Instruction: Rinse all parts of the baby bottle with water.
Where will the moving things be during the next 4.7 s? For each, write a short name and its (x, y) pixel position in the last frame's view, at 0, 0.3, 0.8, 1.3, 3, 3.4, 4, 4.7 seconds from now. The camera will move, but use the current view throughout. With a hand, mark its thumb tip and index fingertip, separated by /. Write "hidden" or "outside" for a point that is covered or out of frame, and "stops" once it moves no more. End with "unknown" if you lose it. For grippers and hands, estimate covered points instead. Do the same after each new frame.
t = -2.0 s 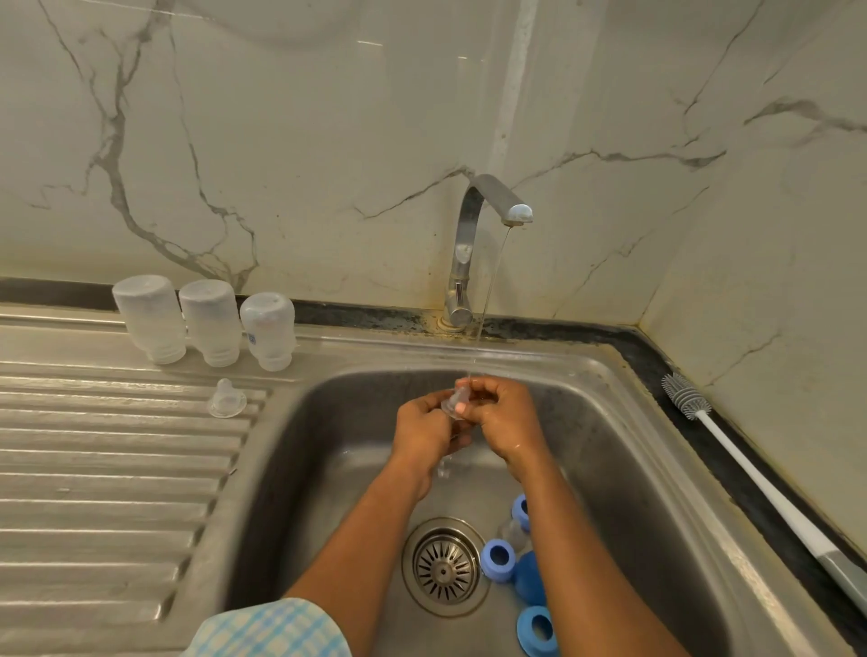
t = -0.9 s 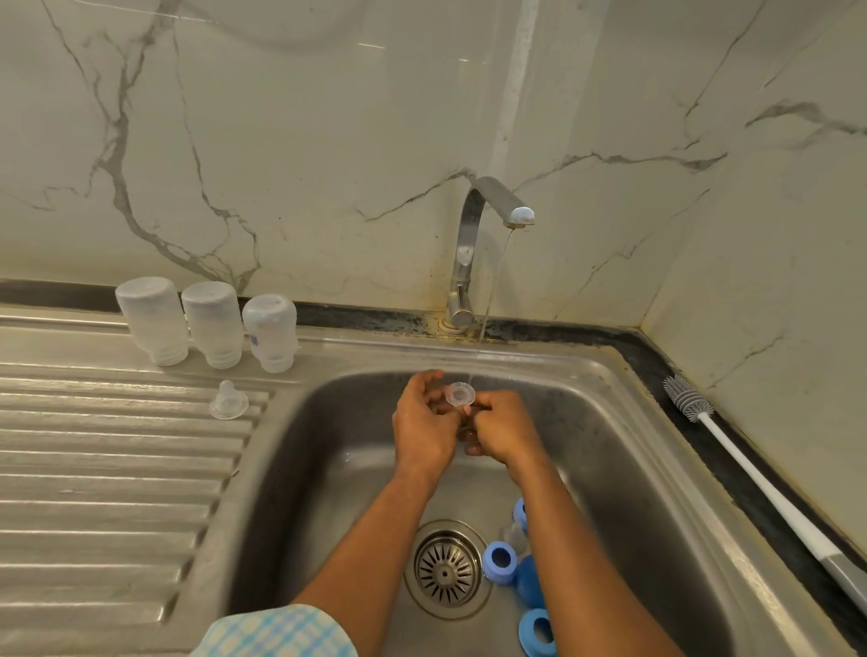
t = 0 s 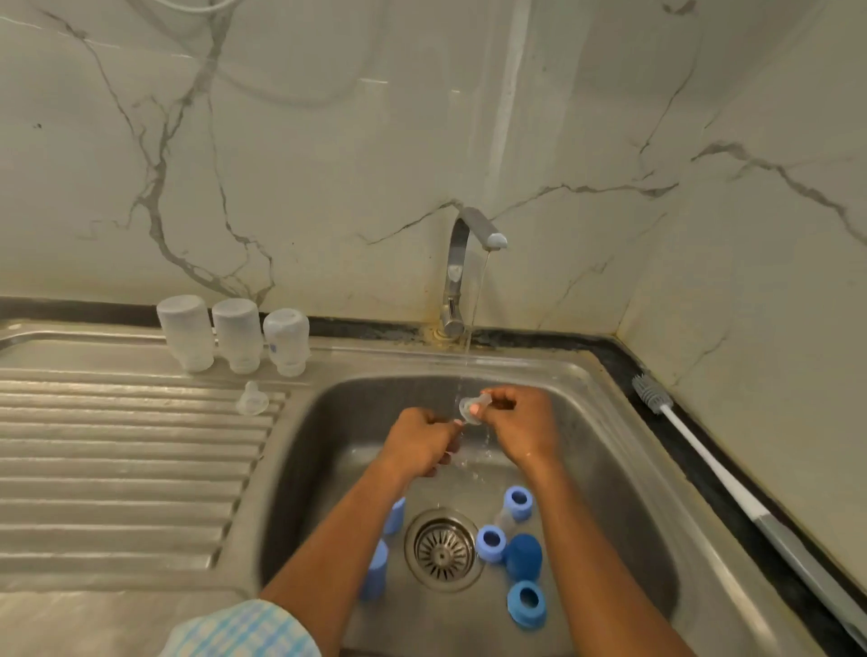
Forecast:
clear silicone bottle nipple: (473, 409) (470, 424) (483, 424) (505, 379) (235, 359) (197, 389) (203, 397) (203, 397)
left hand: (460, 417)/(461, 432) (390, 465)/(385, 452) (390, 444)/(392, 441) (389, 446)/(392, 446) (376, 455)/(379, 459) unknown
right hand: (471, 405)/(474, 398) (471, 414)/(468, 401) (481, 405)/(480, 410) (506, 370)/(506, 373) (242, 350)/(243, 342) (198, 386)/(200, 375) (304, 351)/(310, 341) (510, 508)/(509, 493)

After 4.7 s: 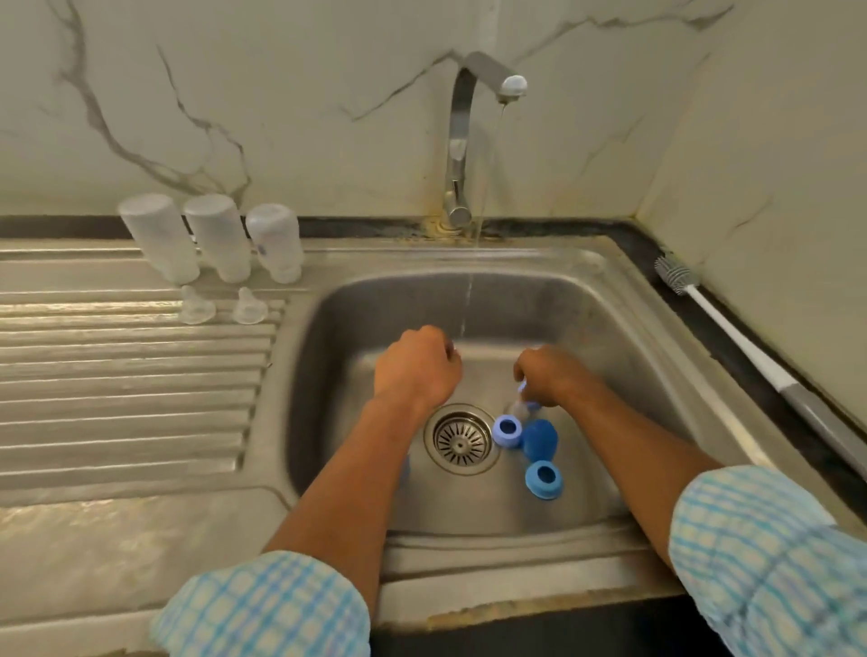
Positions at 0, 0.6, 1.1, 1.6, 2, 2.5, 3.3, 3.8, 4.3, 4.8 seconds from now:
clear silicone bottle nipple: (519, 405) (467, 300) (468, 294) (462, 294) (462, 291) (465, 293) (457, 287) (468, 290) stops
left hand: (451, 347)/(443, 346) (448, 317)/(453, 323) (460, 302)/(471, 302) (460, 303)/(471, 303) (455, 303)/(466, 301) (462, 303)/(470, 299) (453, 300)/(457, 297) (472, 298)/(483, 296) (468, 300)/(479, 297) (462, 294)/(472, 297)
right hand: (525, 398)/(523, 384) (487, 304)/(475, 317) (477, 309)/(462, 321) (463, 302)/(456, 308) (462, 294)/(467, 297) (464, 300)/(467, 299) (461, 291)/(466, 276) (484, 274)/(477, 281) (471, 276)/(471, 292) (474, 306)/(456, 292)

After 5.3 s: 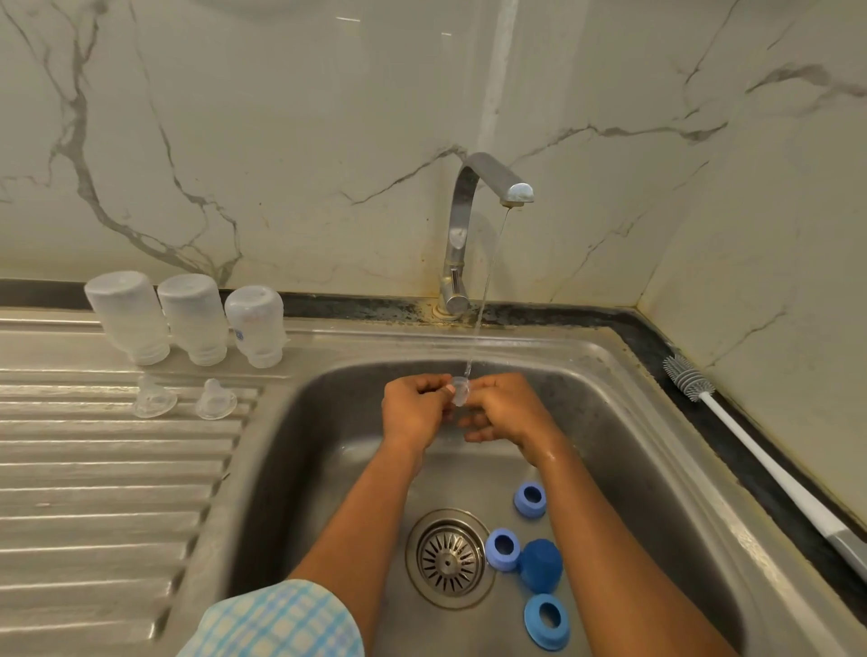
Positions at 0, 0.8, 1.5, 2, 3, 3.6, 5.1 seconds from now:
clear silicone bottle nipple: (459, 392) (463, 398) (467, 393) (489, 434) (550, 350) (513, 434) (132, 372)
left hand: (447, 390)/(453, 382) (444, 392)/(451, 393) (474, 415)/(482, 419) (412, 464)/(412, 458) (387, 448)/(386, 447) (386, 451)/(385, 449) unknown
right hand: (460, 401)/(453, 397) (475, 379)/(468, 395) (466, 396)/(464, 371) (487, 428)/(482, 410) (552, 348)/(549, 354) (523, 391)/(519, 407) (145, 366)/(142, 349)

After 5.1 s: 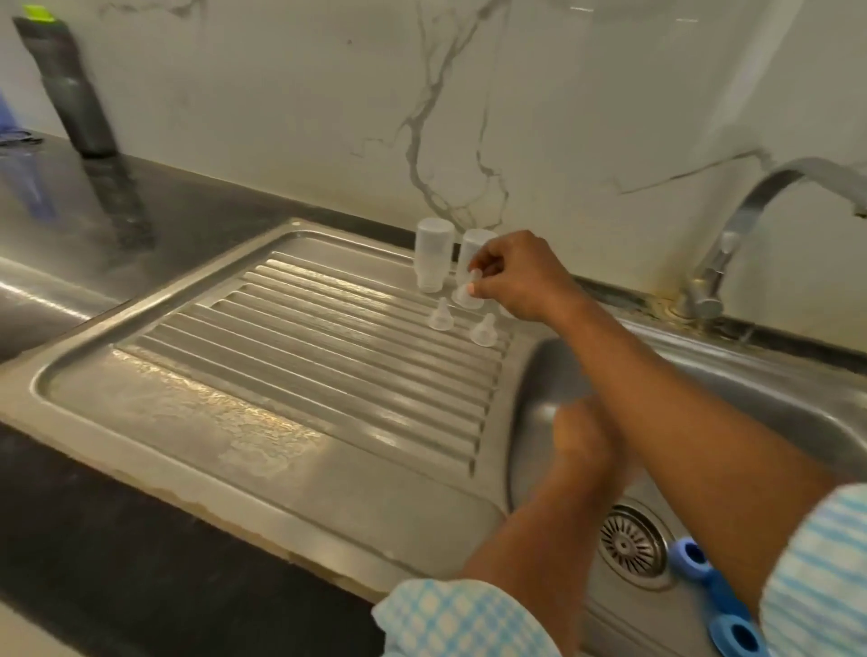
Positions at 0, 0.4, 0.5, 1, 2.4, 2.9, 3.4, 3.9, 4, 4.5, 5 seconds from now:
clear silicone bottle nipple: (467, 291) (403, 305) stops
periwinkle blue bottle screw ring: (692, 557) (692, 557) (692, 557) (692, 557) (690, 397) (688, 393) (688, 400) (684, 403) (683, 404) (682, 401) (679, 393)
right hand: (472, 289)/(472, 277) (399, 301)/(403, 290) (397, 304)/(402, 287) (602, 292)/(603, 292) (721, 402)/(703, 378) (701, 382)/(693, 373) (703, 387)/(698, 386) (700, 388)/(701, 396) (702, 388)/(695, 395) (696, 391)/(693, 397) (688, 390)/(684, 383)

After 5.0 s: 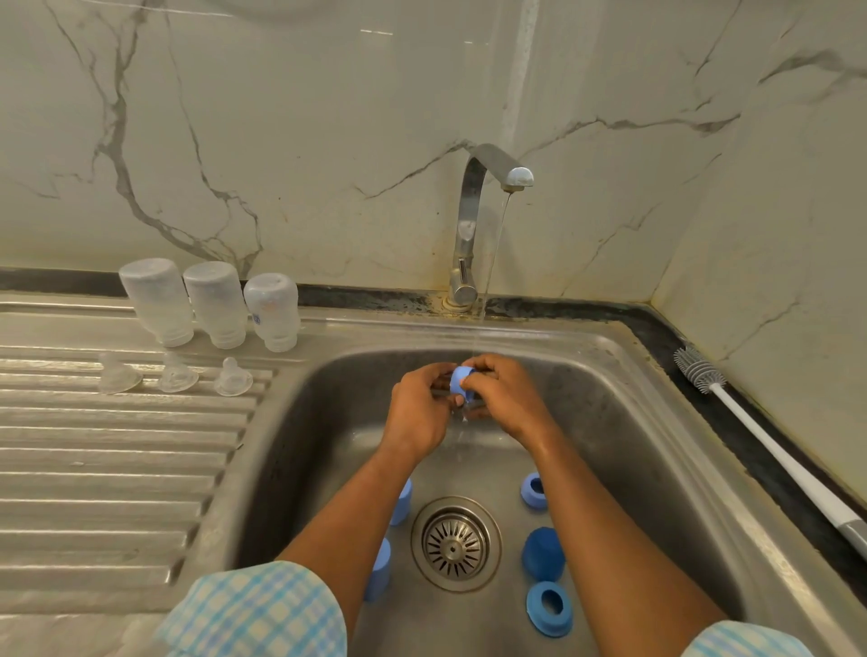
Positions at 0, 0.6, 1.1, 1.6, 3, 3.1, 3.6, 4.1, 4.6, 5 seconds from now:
left hand: (450, 396)/(457, 369) (463, 400)/(473, 397) (447, 396)/(461, 378) (479, 404)/(487, 398) (447, 395)/(452, 375) (470, 393)/(461, 370) (469, 400)/(438, 354) (459, 402)/(439, 343) (460, 404)/(450, 347) (468, 394)/(433, 335)
right hand: (461, 379)/(459, 372) (464, 357)/(461, 373) (464, 347)/(458, 375) (483, 350)/(475, 373) (459, 369)/(458, 367) (460, 372)/(463, 364) (487, 366)/(477, 359) (457, 380)/(459, 368) (458, 372)/(473, 375) (468, 379)/(457, 387)

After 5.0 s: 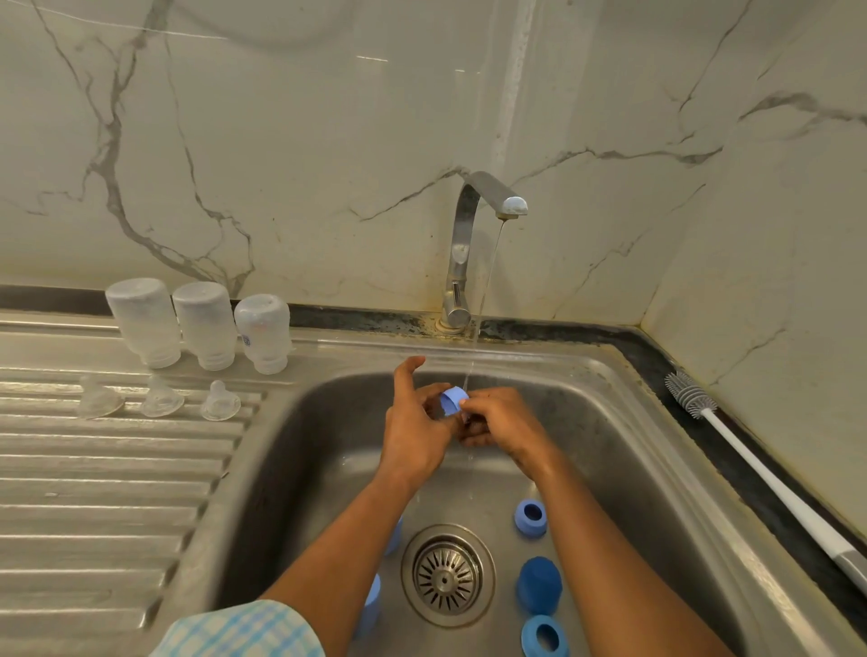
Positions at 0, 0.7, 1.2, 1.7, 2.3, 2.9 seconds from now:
periwinkle blue bottle screw ring: (454, 401) (459, 404) (464, 407) (503, 435) (536, 411) (569, 385)
left hand: (461, 418)/(426, 358) (472, 410)/(425, 341) (473, 423)/(425, 354) (427, 484)/(422, 447) (407, 472)/(405, 443) (407, 474)/(404, 454)
right hand: (461, 403)/(450, 411) (475, 387)/(449, 410) (462, 398)/(459, 405) (482, 446)/(495, 451) (515, 420)/(528, 433) (548, 392)/(555, 404)

